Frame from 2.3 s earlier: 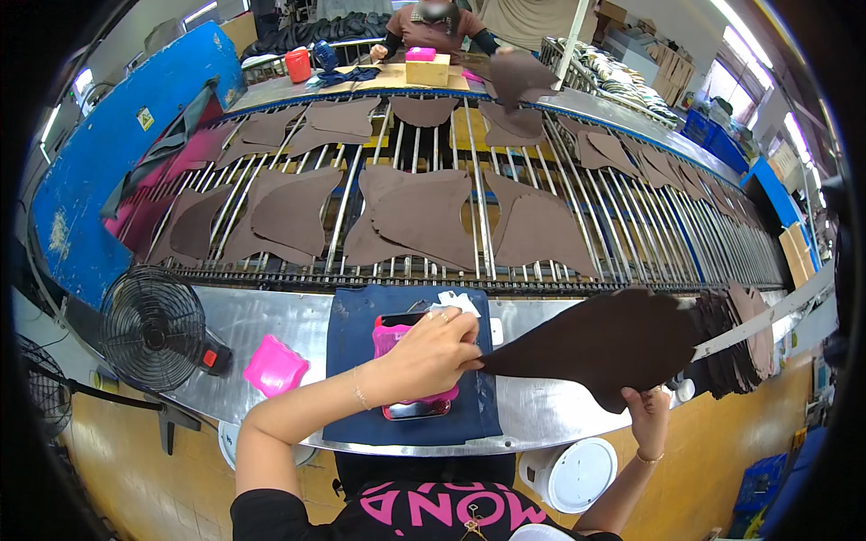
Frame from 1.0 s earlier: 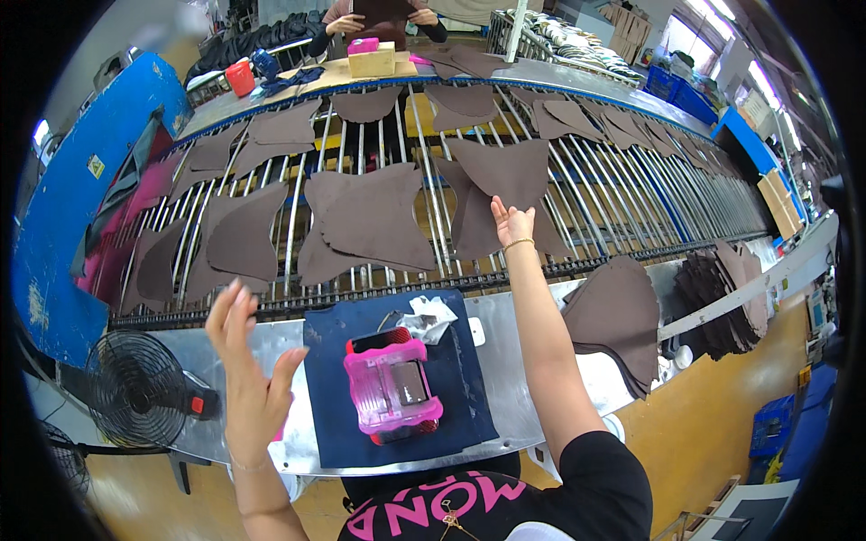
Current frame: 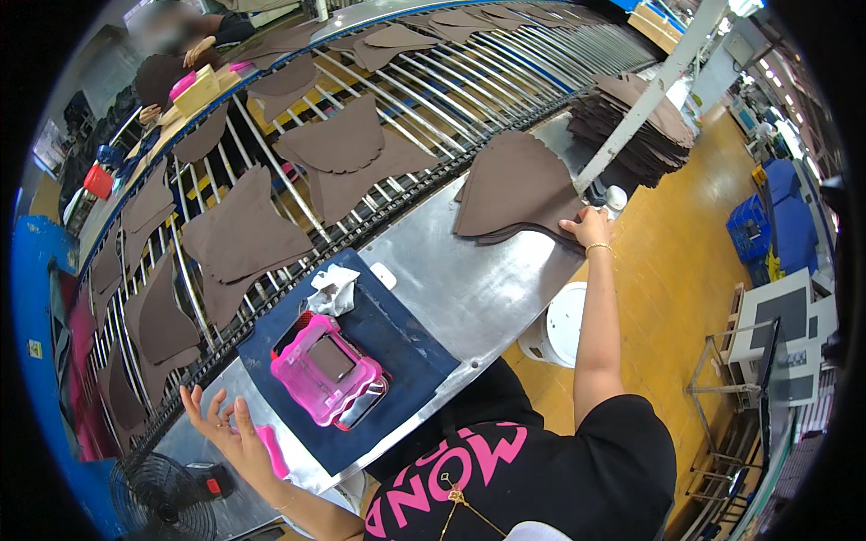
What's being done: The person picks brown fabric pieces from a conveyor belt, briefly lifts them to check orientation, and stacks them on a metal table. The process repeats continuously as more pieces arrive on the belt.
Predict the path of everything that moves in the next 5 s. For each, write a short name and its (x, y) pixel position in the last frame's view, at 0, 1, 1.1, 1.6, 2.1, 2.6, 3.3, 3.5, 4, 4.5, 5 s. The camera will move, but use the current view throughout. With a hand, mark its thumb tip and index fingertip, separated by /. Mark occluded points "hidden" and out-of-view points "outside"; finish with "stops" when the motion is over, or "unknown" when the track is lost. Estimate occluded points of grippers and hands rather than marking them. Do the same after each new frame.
brown scalloped fabric piece: (517, 187) (151, 373) (172, 337) (196, 340) (240, 342) (389, 310) (286, 161) (299, 192) (343, 144) (311, 174) (311, 174)
left hand: (235, 399)/(185, 386) (205, 419)/(199, 394) (178, 446)/(178, 435) (165, 470)/(154, 458) (229, 435)/(224, 430) (321, 358)/(315, 352) (261, 55)/(262, 47) (282, 118)/(278, 112) (215, 366)/(180, 350) (240, 434)/(210, 432) (235, 424)/(213, 421)
right hand: (562, 225)/(584, 214) (366, 248)/(342, 220) (325, 306)/(316, 280) (321, 333)/(313, 331) (385, 298)/(376, 298) (510, 227)/(510, 222) (413, 171)/(432, 111) (334, 186)/(336, 173) (362, 184)/(370, 182) (356, 164)/(349, 182) (543, 147)/(535, 138)

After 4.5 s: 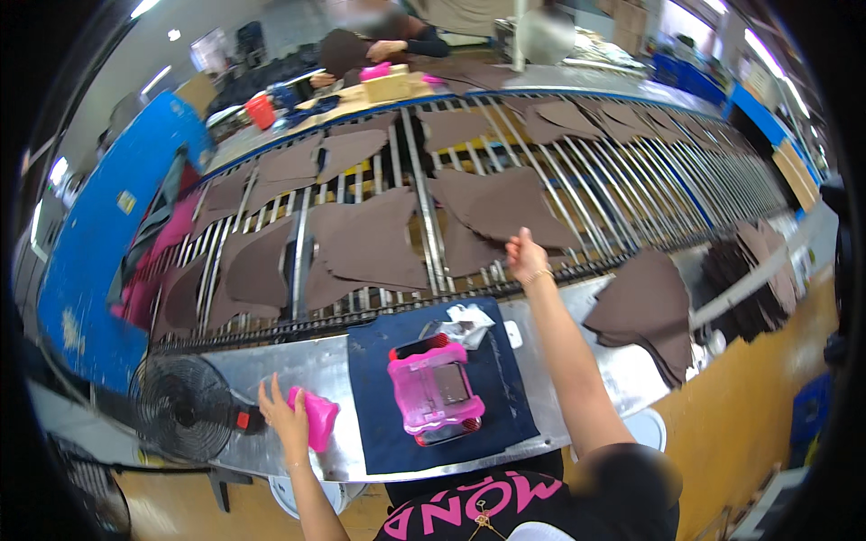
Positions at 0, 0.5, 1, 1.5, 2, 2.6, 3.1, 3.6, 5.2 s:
left hand: (300, 394)/(273, 376) (302, 383)/(283, 369) (289, 355)/(292, 362) (306, 354)/(302, 357) (305, 358)/(303, 360) (302, 355)/(300, 358) stops
right hand: (524, 225)/(512, 239) (678, 277)/(674, 266) (673, 310)/(679, 306) (676, 306)/(682, 301) (679, 306)/(683, 303) (676, 303)/(680, 299) (677, 304)/(681, 301) stops

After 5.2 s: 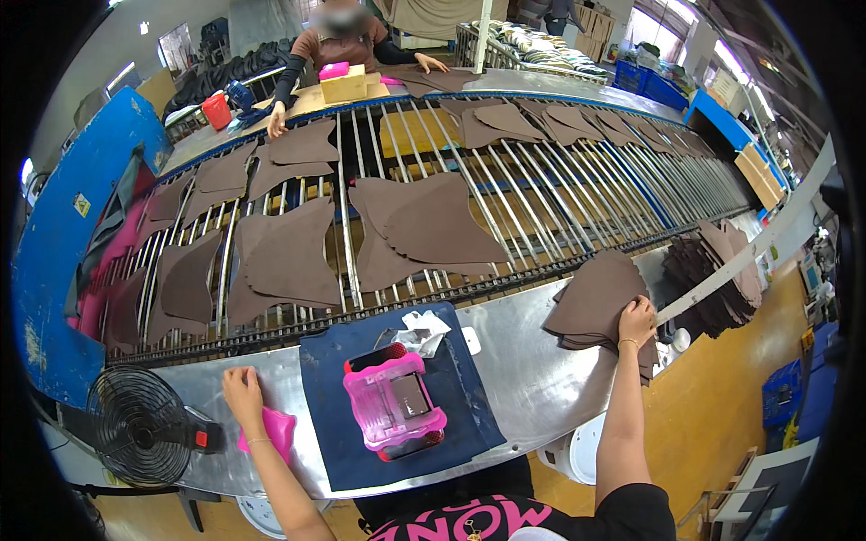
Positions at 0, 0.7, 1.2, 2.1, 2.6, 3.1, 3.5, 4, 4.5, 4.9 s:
brown scalloped fabric piece: (597, 298) (597, 298) (597, 298) (597, 298) (597, 298) (597, 298) (597, 298) (606, 297) (615, 254) (422, 207)
left hand: (250, 370)/(248, 372) (250, 367)/(248, 369) (249, 366)/(247, 369) (250, 364)/(247, 365) (252, 367)/(248, 368) (254, 367)/(251, 369) (256, 368)/(253, 369) (255, 366)/(252, 367) (228, 360)/(230, 359) (289, 328)/(289, 310)
right hand: (635, 303)/(639, 299) (636, 299)/(640, 296) (635, 299)/(639, 295) (631, 291)/(640, 287) (627, 294)/(637, 291) (620, 300)/(642, 297) (623, 303)/(648, 303) (633, 336)/(651, 329) (668, 296)/(668, 287) (551, 275)/(547, 254)

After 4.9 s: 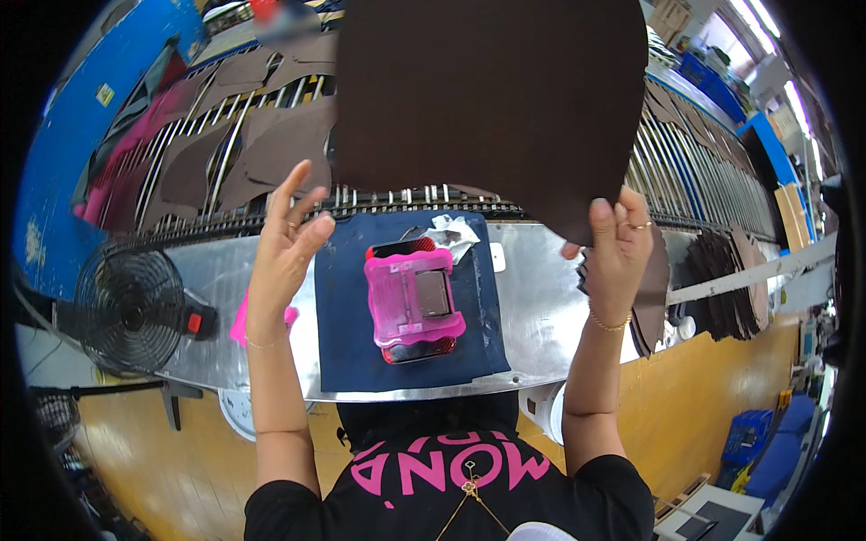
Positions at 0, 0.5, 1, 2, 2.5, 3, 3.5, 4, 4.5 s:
brown scalloped fabric piece: (494, 95) (336, 152) (418, 226) (606, 128) (543, 125) (491, 109) stops
brown scalloped fabric piece: (652, 284) (652, 284) (652, 284) (652, 284) (652, 284) (652, 284) (661, 276) (477, 157) (298, 173)
left hand: (313, 203)/(315, 186) (193, 257)/(192, 238) (282, 295)/(274, 291) (369, 239)/(367, 203) (253, 294)/(247, 270) (300, 258)/(299, 237) (285, 273)/(285, 253) (307, 248)/(315, 222) (180, 280)/(188, 273)
right hand: (600, 205)/(598, 186) (423, 270)/(428, 247) (498, 287)/(495, 278) (603, 207)/(605, 193) (541, 152)/(537, 156) (642, 306)/(660, 312) (663, 303)/(672, 295) (598, 230)/(606, 197) (412, 275)/(426, 257)

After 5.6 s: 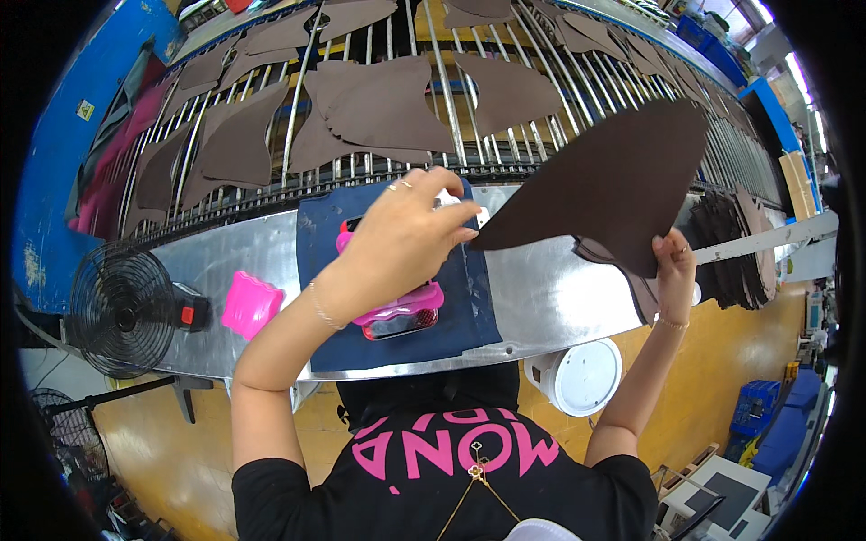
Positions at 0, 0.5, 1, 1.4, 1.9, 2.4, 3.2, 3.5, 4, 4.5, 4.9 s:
brown scalloped fabric piece: (609, 187) (542, 103) (489, 117) stops
brown scalloped fabric piece: (625, 219) (625, 219) (625, 219) (625, 219) (643, 225) (592, 131) (333, 162) (442, 235) (625, 199) (564, 125) (513, 75)
left hand: (461, 236)/(464, 213) (285, 258)/(274, 225) (271, 269)/(262, 241) (307, 247)/(302, 218) (281, 278)/(275, 250) (329, 237)/(316, 197) (210, 272)/(213, 270) (311, 263)/(307, 261) (468, 241)/(457, 234) (555, 34)/(559, 27) (396, 69)/(383, 0)
right hand: (653, 236)/(651, 229) (592, 135)/(594, 128) (615, 164)/(620, 155) (646, 265)/(666, 272) (659, 268)/(675, 265) (657, 211)/(656, 184) (420, 243)/(421, 223) (510, 250)/(503, 240) (640, 255)/(646, 267) (632, 174)/(633, 172) (549, 119)/(551, 111)

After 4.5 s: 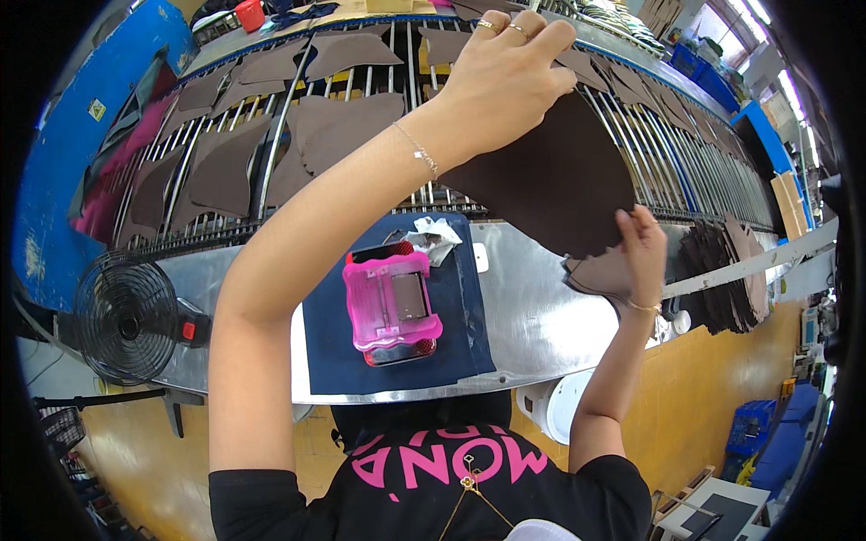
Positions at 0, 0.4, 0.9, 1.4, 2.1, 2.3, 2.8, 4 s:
brown scalloped fabric piece: (558, 173) (511, 115) (480, 113) stops
brown scalloped fabric piece: (605, 272) (605, 272) (605, 272) (605, 272) (661, 215) (615, 128) (348, 134) (559, 259)
left hand: (553, 84)/(557, 77) (406, 113)/(398, 46) (238, 272)/(218, 250) (272, 254)/(272, 236) (273, 263)/(273, 248) (315, 244)/(305, 211) (198, 249)/(207, 240) (410, 285)/(403, 279)
right hand: (621, 210)/(623, 208) (545, 157)/(546, 148) (521, 138)/(526, 141) (638, 286)/(652, 289) (671, 270)/(673, 253) (639, 236)/(639, 212) (435, 244)/(444, 213) (573, 300)/(575, 294)

